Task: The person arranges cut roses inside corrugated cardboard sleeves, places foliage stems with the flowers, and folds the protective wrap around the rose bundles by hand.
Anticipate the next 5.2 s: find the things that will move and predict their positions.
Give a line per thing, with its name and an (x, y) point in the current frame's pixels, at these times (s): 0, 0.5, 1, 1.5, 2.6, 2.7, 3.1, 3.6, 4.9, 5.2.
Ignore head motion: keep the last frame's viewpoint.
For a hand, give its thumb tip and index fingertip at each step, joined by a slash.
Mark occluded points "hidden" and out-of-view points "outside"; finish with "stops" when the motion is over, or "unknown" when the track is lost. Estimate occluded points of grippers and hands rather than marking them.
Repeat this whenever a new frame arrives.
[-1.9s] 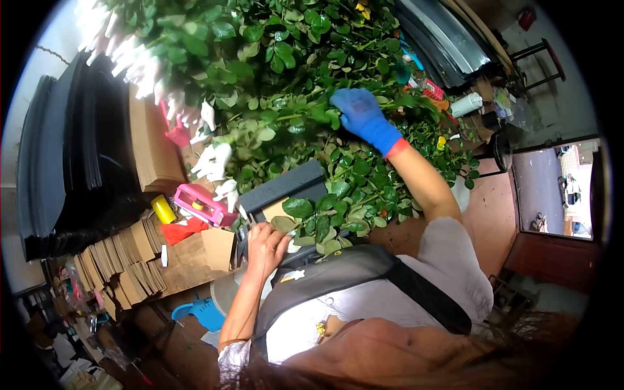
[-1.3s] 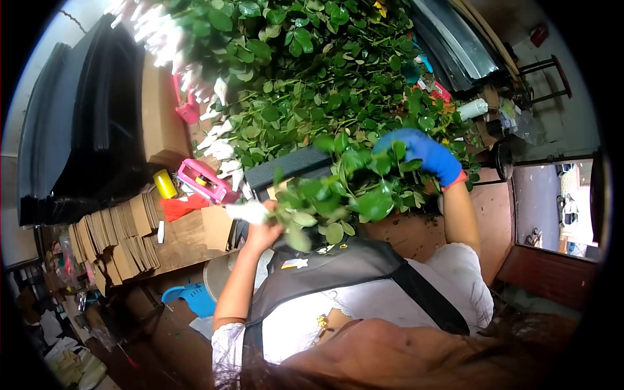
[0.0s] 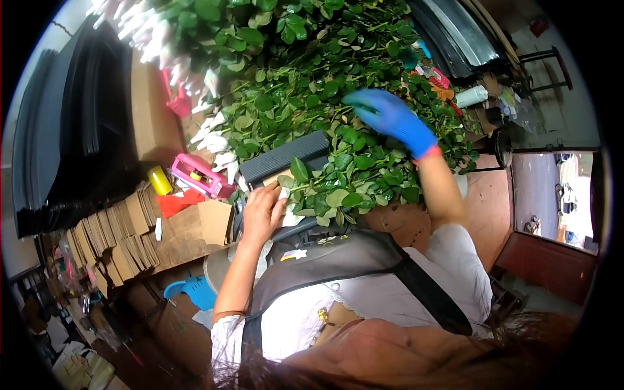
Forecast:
long-stemmed leafy rose: hidden (301, 68) (352, 156) (345, 162) stops
left hand: (286, 201)/(279, 190) (284, 196)/(282, 190) (282, 197)/(262, 177) (285, 195)/(276, 177) stops
right hand: (360, 116)/(350, 102) (324, 69)/(310, 57) (404, 149)/(388, 142) (377, 124)/(369, 114) (308, 100)/(297, 61) (305, 86)/(296, 58) (340, 123)/(333, 124) (314, 116)/(303, 99) (296, 82)/(300, 69) (308, 86)/(304, 78)

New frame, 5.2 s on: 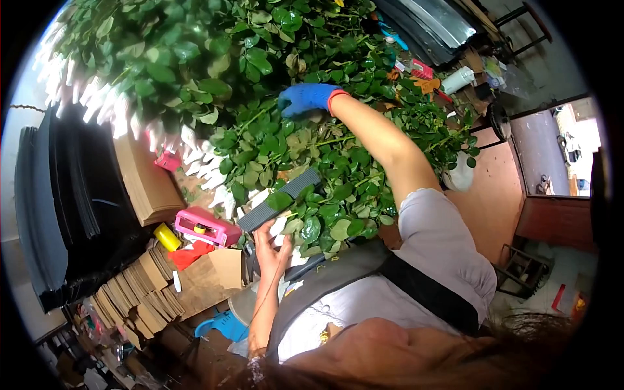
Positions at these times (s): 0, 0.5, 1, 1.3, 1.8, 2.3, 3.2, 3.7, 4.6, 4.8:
long-stemmed leafy rose: hidden hidden hidden hidden (311, 140) (301, 211) (329, 233) (303, 237) (314, 216) (310, 227)
long-stemmed leafy rose: (273, 107) (296, 126) (280, 109) hidden hidden hidden hidden hidden hidden hidden
white net bud sleeves: hidden hidden hidden hidden hidden (218, 241) (273, 219) (269, 233) (258, 236) (244, 254)
left hand: (289, 238)/(273, 222) (289, 238)/(273, 222) (289, 237)/(273, 222) (289, 237)/(272, 221) (289, 238)/(273, 222) (288, 238)/(271, 221) (288, 237)/(271, 227) (260, 238)/(263, 245) (249, 242)/(250, 241) (248, 253)/(245, 257)
right hand: (287, 120)/(282, 110) (305, 127)/(300, 122) (278, 97)/(278, 86) (286, 120)/(282, 110) (301, 137)/(299, 132) (345, 164)/(323, 156) (296, 222)/(295, 210) (291, 217)/(295, 208) (292, 217)/(296, 207) (295, 227)/(295, 210)

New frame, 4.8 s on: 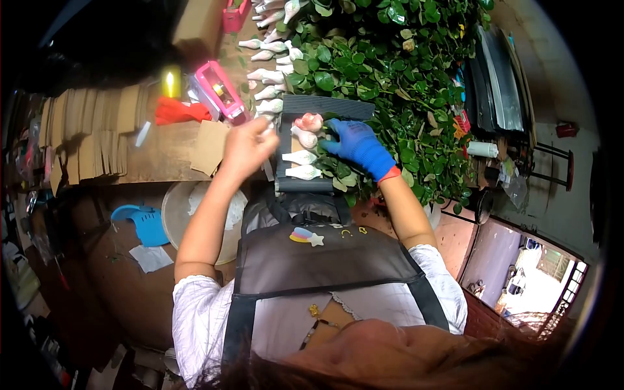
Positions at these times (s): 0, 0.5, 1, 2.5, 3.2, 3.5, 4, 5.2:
white net bud sleeves: (267, 129) (249, 143) (251, 154) hidden hidden hidden hidden hidden
left hand: (274, 130)/(265, 132) (263, 135)/(255, 141) (261, 153)/(258, 156) (308, 176)/(298, 146) (307, 164)/(296, 143) (307, 163)/(296, 137) (308, 152)/(298, 143) (306, 142)/(296, 131)
right hand: (323, 142)/(332, 129) (323, 155)/(329, 129) (325, 158)/(329, 129) (316, 166)/(319, 155) (318, 150)/(323, 144) (319, 150)/(323, 147) (319, 141)/(326, 137) (320, 142)/(315, 125)

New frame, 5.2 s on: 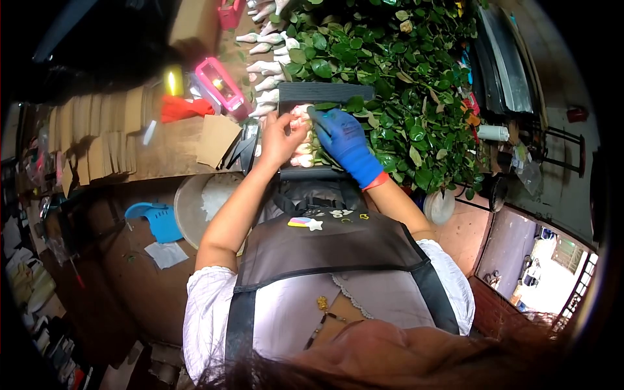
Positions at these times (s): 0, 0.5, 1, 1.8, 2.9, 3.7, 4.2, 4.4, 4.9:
black corrugated wrap: (322, 96) (322, 96) (322, 96) (322, 96) (329, 156) (319, 133) (318, 128) (323, 132) (313, 129)
brown cardboard piece: (217, 139) (217, 139) (210, 137) (315, 135) (312, 123) (306, 116) (306, 116) (306, 116) hidden
left hand: (307, 129)/(297, 119) (304, 127)/(299, 115) (310, 127)/(298, 117) (301, 130)/(296, 118) (307, 145)/(312, 116) (304, 163)/(317, 140) (307, 158)/(316, 138) (306, 162)/(318, 139) (307, 169)/(308, 158)
right hand: (319, 128)/(313, 111) (281, 127)/(280, 116) (218, 148)/(219, 147) (320, 130)/(327, 139) (341, 177)/(348, 146) (323, 98)/(322, 76) (334, 150)/(327, 136) (319, 104)/(311, 87) (322, 134)/(309, 121)

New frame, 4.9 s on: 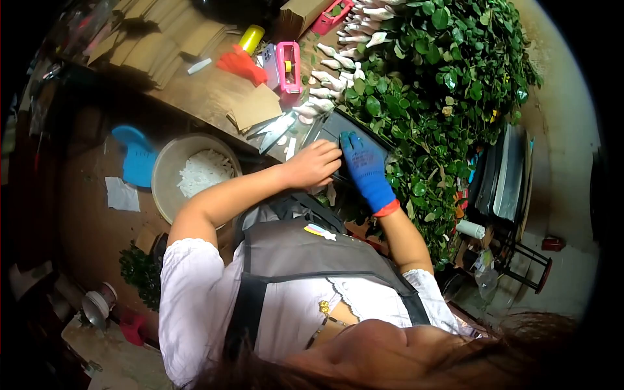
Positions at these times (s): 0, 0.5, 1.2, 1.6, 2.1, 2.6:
metal stapler: (274, 130) (279, 129) (308, 130) (299, 128) hidden hidden
left hand: (327, 172)/(334, 163) (263, 148)/(268, 122) (287, 141)/(297, 129) (281, 141)/(284, 129) (284, 144)/(284, 140) (311, 101)/(311, 97)

